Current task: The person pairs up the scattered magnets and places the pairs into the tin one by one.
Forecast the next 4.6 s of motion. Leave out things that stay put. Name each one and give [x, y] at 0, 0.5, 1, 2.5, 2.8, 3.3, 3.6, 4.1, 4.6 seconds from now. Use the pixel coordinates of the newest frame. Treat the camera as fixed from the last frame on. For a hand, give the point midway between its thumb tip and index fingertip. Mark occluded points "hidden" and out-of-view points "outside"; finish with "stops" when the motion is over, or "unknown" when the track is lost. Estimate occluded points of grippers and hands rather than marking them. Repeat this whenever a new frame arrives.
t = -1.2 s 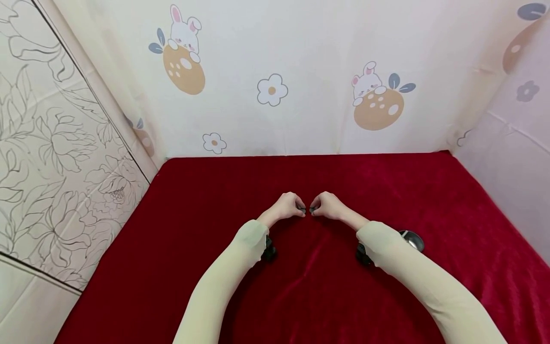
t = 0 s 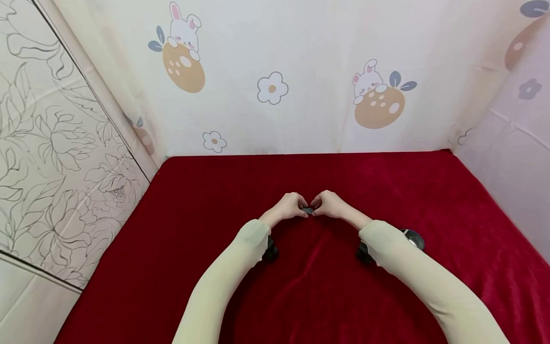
small dark magnet: [308, 210] [309, 210] [310, 210] [331, 216] [341, 218] [365, 222] [379, 226] [401, 233] [408, 236]
small dark magnet: [310, 211] [311, 211] [311, 211] [332, 216] [342, 218] [367, 223] [381, 227] [402, 234] [410, 236]
left hand: [318, 213] [320, 213] [321, 213] [343, 218] [352, 221] [377, 226] [392, 230] [414, 238] [422, 239]
right hand: [321, 211] [338, 211] [359, 222] [424, 236] [425, 239] stops

